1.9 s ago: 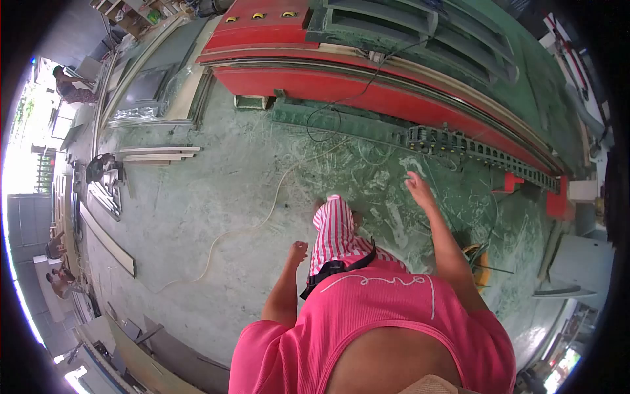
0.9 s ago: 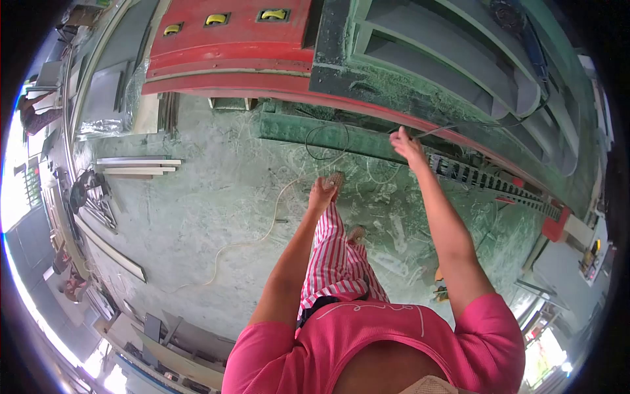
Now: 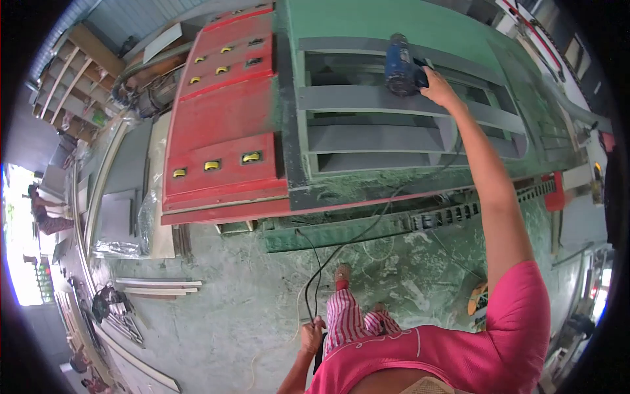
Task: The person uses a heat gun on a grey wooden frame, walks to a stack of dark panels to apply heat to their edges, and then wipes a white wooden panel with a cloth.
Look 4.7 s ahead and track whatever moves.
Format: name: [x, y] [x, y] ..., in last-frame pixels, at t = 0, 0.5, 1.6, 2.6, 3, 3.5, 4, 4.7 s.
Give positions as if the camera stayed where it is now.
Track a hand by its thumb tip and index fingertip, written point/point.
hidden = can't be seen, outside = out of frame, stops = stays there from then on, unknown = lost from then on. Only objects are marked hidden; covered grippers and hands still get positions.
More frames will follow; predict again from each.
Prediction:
blue corded heat gun: [404, 71] [415, 47] [486, 393] [499, 393] [472, 372] [490, 277] [465, 148] [468, 124]
left hand: [317, 317]/[323, 327] [325, 317]/[326, 325] outside [452, 385]/[450, 386] [448, 389]/[446, 387] [378, 301]/[383, 292] [367, 248]/[368, 235] [357, 267]/[362, 257]
right hand: [421, 87]/[425, 64] [425, 69]/[439, 52] outside outside outside/[462, 388] [483, 311]/[484, 304] [470, 167]/[463, 165] [473, 137]/[468, 136]

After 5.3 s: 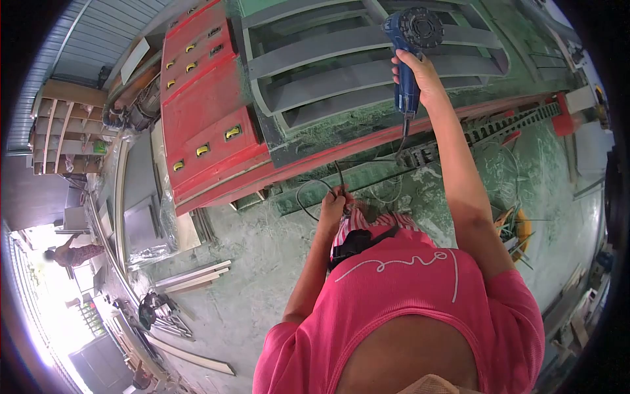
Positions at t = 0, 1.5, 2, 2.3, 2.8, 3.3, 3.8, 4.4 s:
blue corded heat gun: [411, 41] [272, 53] [276, 55] [370, 30] [443, 34] [470, 40] [539, 53] [533, 51]
left hand: [341, 199]/[347, 185] [338, 205]/[344, 201] [338, 208]/[344, 198] [348, 203]/[356, 195] [358, 204]/[366, 195] [367, 205]/[374, 195] [392, 210]/[396, 203] [399, 209]/[404, 204]
right hand: [399, 51]/[399, 54] [267, 72]/[271, 78] [269, 76]/[274, 85] [358, 47]/[358, 53] [434, 42]/[431, 49] [460, 51]/[457, 55] [533, 55]/[528, 58] [528, 53]/[523, 55]

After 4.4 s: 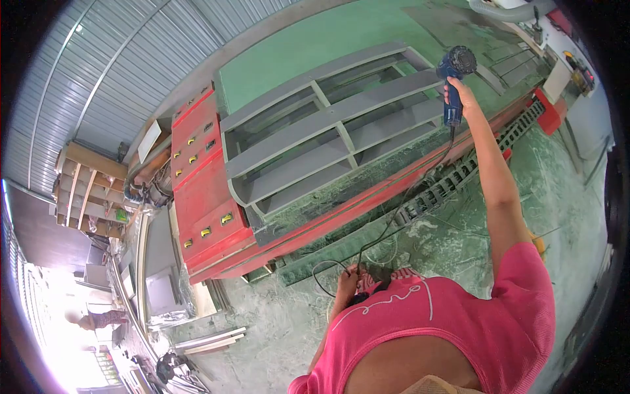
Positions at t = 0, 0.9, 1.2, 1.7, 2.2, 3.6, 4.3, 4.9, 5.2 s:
blue corded heat gun: [455, 72] [464, 110] [460, 113] [396, 146] [346, 177] [222, 204] [268, 154] [347, 131] [415, 88]
left hand: [355, 272]/[361, 267] [354, 267]/[358, 259] [352, 268]/[356, 260] [347, 265]/[353, 260] [326, 274]/[333, 266] [308, 277]/[314, 272] [313, 273]/[317, 265] [327, 268]/[333, 262] [339, 265]/[345, 259]
right hand: [449, 78]/[448, 82] [461, 118]/[460, 121] [455, 120]/[456, 123] [392, 160]/[390, 165] [339, 194]/[342, 197] [220, 224]/[228, 219] [258, 176]/[269, 170] [333, 149]/[340, 148] [401, 100]/[405, 100]

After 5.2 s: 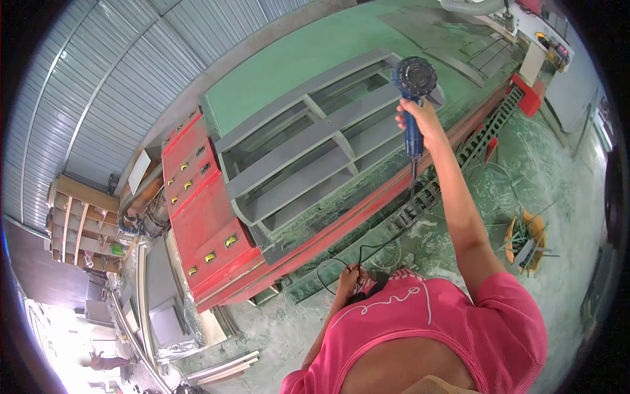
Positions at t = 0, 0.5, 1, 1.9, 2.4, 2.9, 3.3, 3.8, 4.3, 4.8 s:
blue corded heat gun: [413, 89] [443, 78] [458, 102] [421, 158] [373, 187] [364, 191] [361, 191] [294, 188] [229, 208] [242, 204]
left hand: [355, 270]/[360, 264] [372, 272]/[378, 268] [377, 267]/[382, 263] [362, 279]/[368, 273] [344, 284]/[350, 278] [341, 284]/[347, 278] [339, 282]/[345, 277] [335, 285]/[341, 279] [324, 290]/[328, 284] [326, 285]/[330, 279]
right hand: [402, 100]/[405, 101] [435, 87]/[436, 89] [453, 111]/[453, 113] [416, 172]/[416, 172] [368, 205]/[370, 205] [359, 209]/[361, 209] [356, 209]/[358, 210] [291, 213]/[297, 212] [231, 229]/[239, 227] [241, 219]/[251, 223]

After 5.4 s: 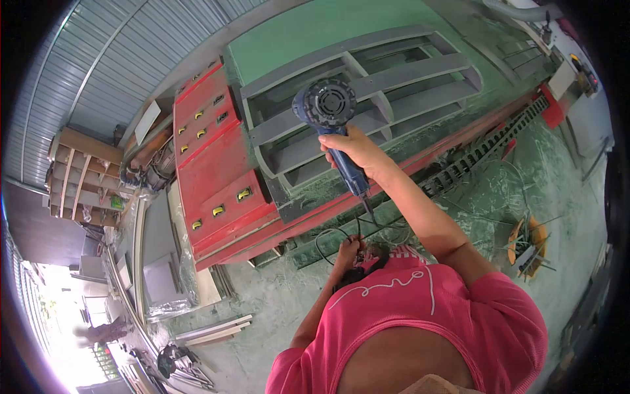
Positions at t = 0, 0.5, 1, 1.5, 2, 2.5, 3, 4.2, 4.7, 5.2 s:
blue corded heat gun: [328, 116] [392, 84] [405, 89] [429, 90] [496, 82] [513, 84] [519, 87] [509, 98] [475, 108] [461, 111]
left hand: [356, 244]/[362, 237] [360, 240]/[365, 233] [364, 236]/[369, 232] [371, 235]/[376, 232] [403, 228]/[406, 224] [425, 223]/[429, 221] [430, 220]/[432, 220] [419, 218]/[414, 229] [413, 220]/[411, 230] [411, 227]/[406, 233]
right hand: [322, 141]/[326, 141] [381, 97]/[384, 101] [394, 102]/[397, 105] [419, 104]/[418, 105] [489, 86]/[486, 88] [508, 87]/[504, 89] [515, 90]/[510, 92] [505, 101]/[501, 104] [475, 121]/[470, 125] [461, 126]/[457, 131]

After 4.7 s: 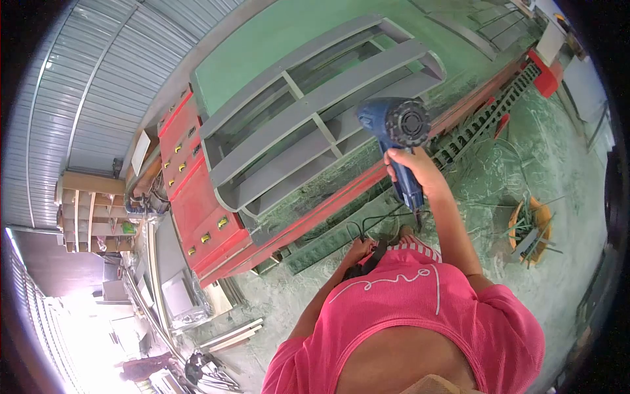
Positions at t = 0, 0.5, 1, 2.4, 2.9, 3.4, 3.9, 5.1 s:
blue corded heat gun: [396, 132] [375, 141] [374, 147] [266, 218] [244, 229] [248, 223] [226, 207] [265, 188]
left hand: [370, 238]/[370, 248] [370, 244]/[367, 249] [368, 244]/[369, 249] [351, 263]/[349, 260] [329, 263]/[333, 270] [330, 262]/[334, 267] [331, 269]/[333, 267] [339, 262]/[340, 267]
right hand: [392, 152]/[390, 154] [373, 163]/[373, 166] [372, 168]/[375, 175] [270, 239]/[272, 237] [249, 245]/[258, 246] [253, 239]/[260, 239] [230, 225]/[238, 225] [265, 209]/[270, 201]

